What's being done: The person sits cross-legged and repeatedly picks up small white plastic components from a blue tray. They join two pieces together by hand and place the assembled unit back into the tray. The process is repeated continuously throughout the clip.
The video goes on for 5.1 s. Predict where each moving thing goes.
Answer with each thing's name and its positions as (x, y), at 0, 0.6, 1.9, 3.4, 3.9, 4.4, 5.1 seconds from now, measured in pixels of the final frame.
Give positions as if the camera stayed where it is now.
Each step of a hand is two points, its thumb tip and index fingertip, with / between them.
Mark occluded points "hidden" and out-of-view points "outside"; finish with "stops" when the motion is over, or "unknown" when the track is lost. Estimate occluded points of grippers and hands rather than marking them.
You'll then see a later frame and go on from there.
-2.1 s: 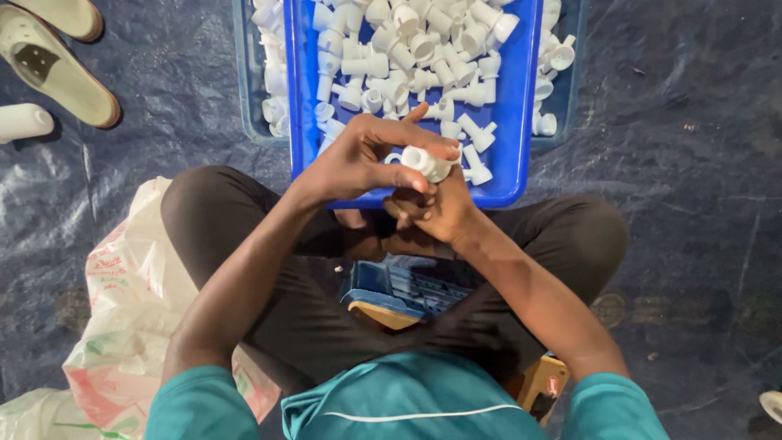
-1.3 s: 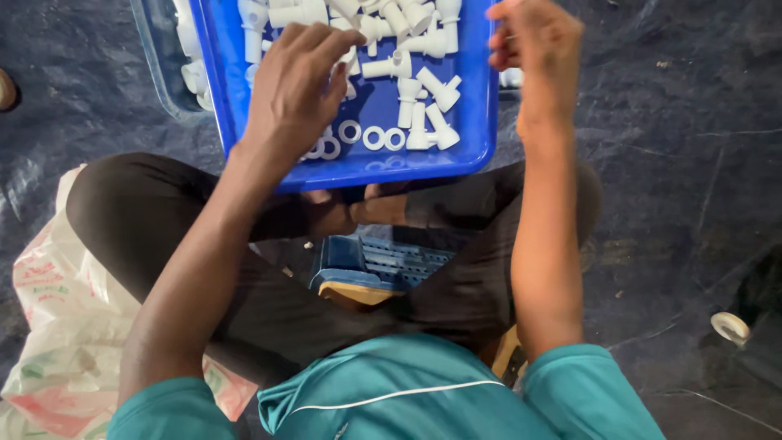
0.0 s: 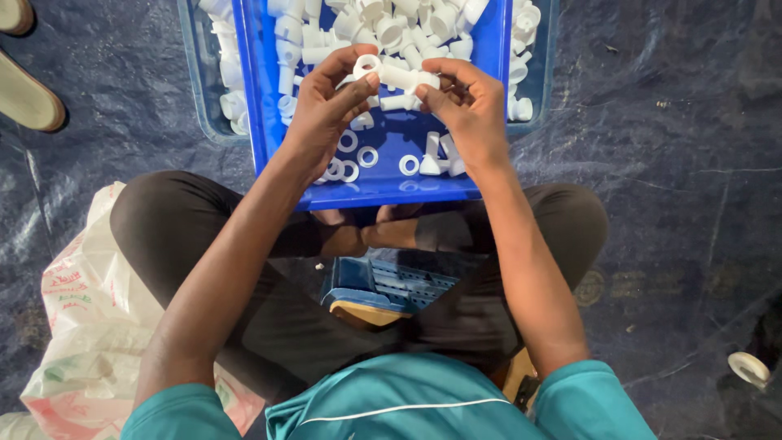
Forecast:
white plastic tap body: (408, 79) (405, 77) (388, 99) (375, 101) (366, 102) stops
white plastic ring nut: (367, 67) (370, 68) (357, 79) (342, 87) (333, 80) (327, 80) (334, 81)
left hand: (374, 82)/(375, 53) (374, 82)/(378, 54) (354, 85)/(358, 61) (337, 85)/(328, 75) (322, 75)/(327, 80) (327, 74)/(336, 74) (331, 72)/(339, 76)
right hand: (419, 90)/(422, 65) (409, 101)/(422, 63) (405, 105)/(404, 89) (388, 124)/(392, 113) (370, 135)/(391, 104) (377, 131)/(391, 87) (376, 132)/(390, 95)

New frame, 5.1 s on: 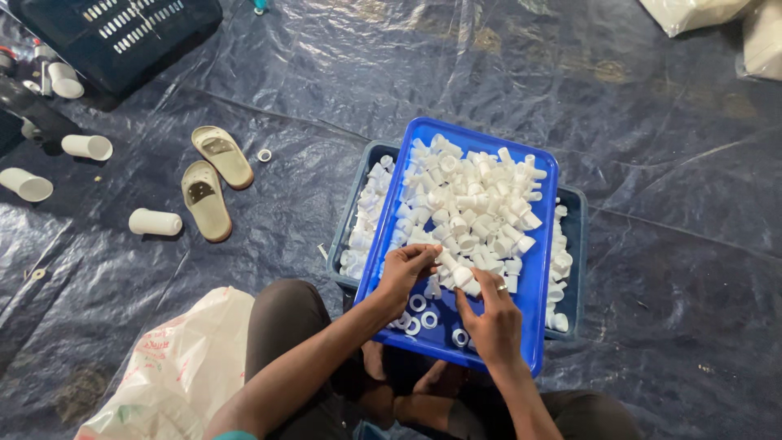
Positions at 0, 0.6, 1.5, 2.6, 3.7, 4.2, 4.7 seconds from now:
white plastic tap body: (458, 271) (454, 269) (461, 269) (584, 246) hidden hidden hidden
white plastic tap body: hidden hidden hidden (518, 290) (505, 276) (505, 273) (456, 290)
white plastic ring nut: hidden hidden hidden hidden (480, 261) (485, 263) (438, 272)
left hand: (436, 249)/(439, 253) (440, 247)/(442, 253) (443, 248)/(445, 251) (471, 271)/(473, 256) (478, 267)/(479, 253) (474, 269)/(485, 254) (446, 232)/(472, 227)
right hand: (457, 295)/(474, 273) (455, 288)/(471, 282) (480, 270)/(458, 290) (595, 254)/(585, 277) (492, 270)/(493, 259) (498, 261)/(494, 256) (451, 279)/(455, 277)

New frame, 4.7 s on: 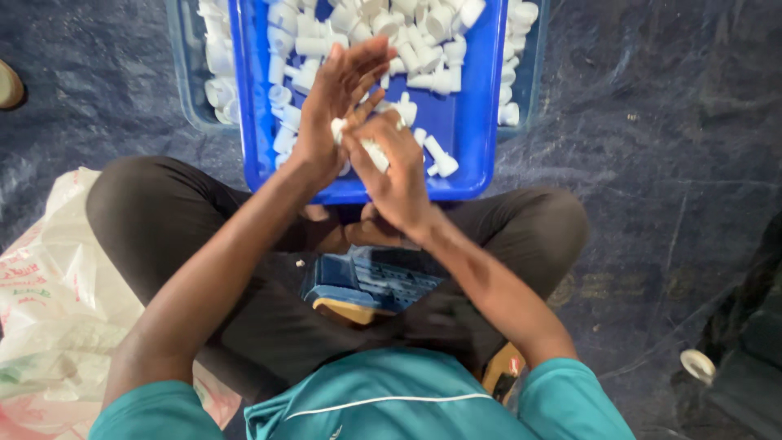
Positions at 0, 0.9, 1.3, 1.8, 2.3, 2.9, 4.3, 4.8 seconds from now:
white plastic tap body: (370, 149) (387, 114) (386, 126) (390, 126) (393, 117) (397, 127) (411, 104) (527, 69)
white plastic ring nut: (341, 130) (364, 92) (367, 100) (368, 102) (374, 98) (375, 106) (387, 88) hidden
left hand: (336, 63)/(378, 45) (364, 95)/(373, 84) (360, 98)/(371, 91) (356, 98)/(372, 92) (361, 101)/(370, 84) (362, 97)/(375, 81) (379, 88)/(388, 72) (368, 115)/(365, 97)
right hand: (360, 136)/(365, 130) (392, 153)/(407, 121) (410, 135)/(394, 131) (419, 142)/(398, 139) (391, 151)/(411, 116) (402, 147)/(403, 140) (447, 90)/(423, 123) (516, 65)/(525, 100)

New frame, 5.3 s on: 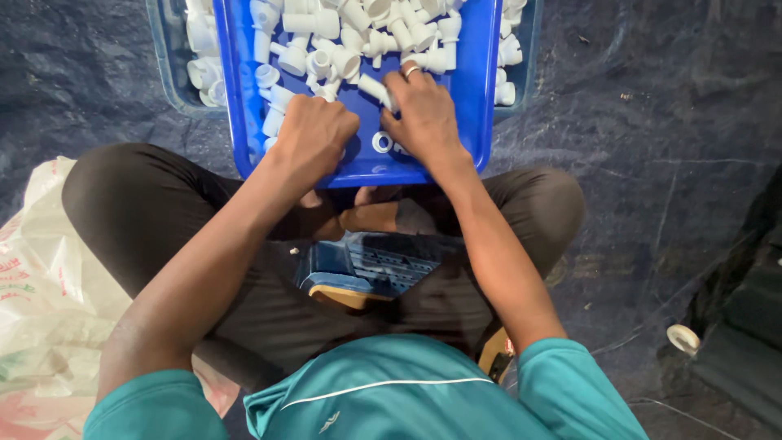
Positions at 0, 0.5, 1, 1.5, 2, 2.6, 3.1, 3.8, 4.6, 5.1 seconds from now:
white plastic tap body: (379, 92) (392, 70) (388, 68) (395, 79) (395, 74) (374, 92) (397, 87) (369, 96) (369, 115) (380, 109)
white plastic ring nut: hidden (353, 50) (352, 53) (361, 50) (361, 57) (345, 64) (377, 60) (338, 66) (344, 83) (355, 84)
left hand: (341, 141)/(341, 134) (354, 52)/(340, 56) (362, 67)/(357, 29) (368, 72)/(364, 34) (366, 72)/(365, 38) (341, 61)/(349, 41) (355, 71)/(378, 39) (348, 73)/(354, 48) (339, 81)/(355, 67) (340, 79)/(360, 65)
right hand: (385, 115)/(387, 80) (394, 93)/(403, 61) (386, 93)/(407, 50) (440, 73)/(397, 82) (400, 98)/(400, 74) (387, 109)/(364, 120) (412, 100)/(386, 114) (401, 98)/(369, 123) (391, 105)/(380, 103) (409, 96)/(375, 123)

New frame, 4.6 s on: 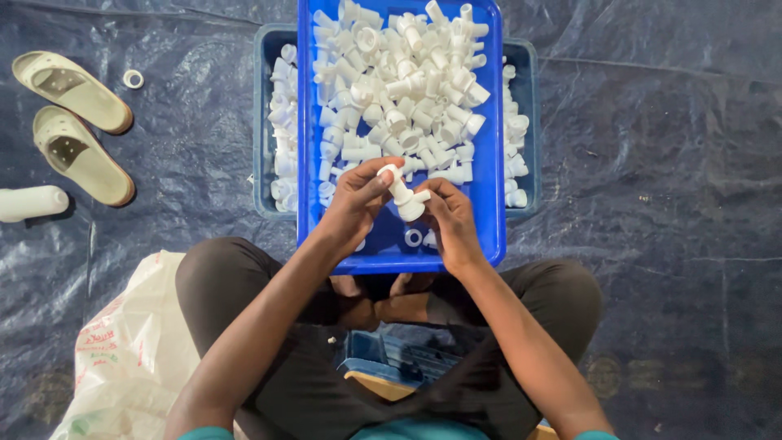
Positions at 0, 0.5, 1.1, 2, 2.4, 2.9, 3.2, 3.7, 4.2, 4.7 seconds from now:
white plastic tap body: (407, 199) (415, 194) (409, 195) (402, 192) (404, 185) (403, 184) (418, 186) (425, 185) (440, 205) (557, 139)
white plastic ring nut: (389, 176) (397, 176) (394, 175) (387, 172) (386, 171) (384, 170) (397, 173) (405, 175) (418, 196) hidden
left hand: (385, 174)/(398, 164) (385, 173)/(401, 162) (382, 172)/(399, 165) (377, 168)/(390, 162) (377, 168)/(391, 162) (377, 169)/(388, 164) (388, 177)/(400, 164) (406, 184)/(409, 159) (413, 205)/(425, 179) (394, 200)/(390, 184)
right hand: (425, 191)/(417, 189) (439, 184)/(413, 205) (423, 192)/(405, 205) (401, 214)/(418, 197) (401, 217)/(425, 195) (414, 207)/(421, 190) (436, 181)/(417, 209) (421, 202)/(434, 177) (453, 180)/(431, 209) (574, 134)/(575, 162)

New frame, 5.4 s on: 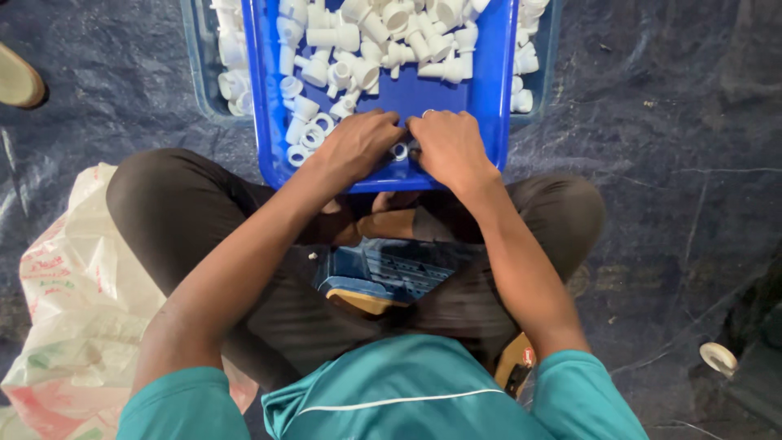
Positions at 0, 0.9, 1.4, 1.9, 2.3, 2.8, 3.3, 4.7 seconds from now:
white plastic tap body: hidden (435, 68) (432, 76) (427, 79) (418, 71) (395, 81) (392, 82) (406, 81)
white plastic ring nut: (398, 150) (408, 63) (408, 66) (403, 50) (397, 39) (387, 44) (378, 44) (382, 50)
left hand: (392, 151)/(396, 139) (393, 69)/(412, 84) (395, 72)/(413, 71) (398, 74)/(400, 41) (391, 63)/(390, 38) (378, 49)/(382, 52) (357, 42)/(372, 47) (358, 45)/(363, 56)
right hand: (415, 150)/(421, 135) (458, 63)/(443, 50) (451, 72)/(444, 60) (440, 84)/(411, 80) (433, 90)/(429, 53) (408, 109)/(395, 80) (404, 102)/(400, 73) (422, 88)/(400, 74)

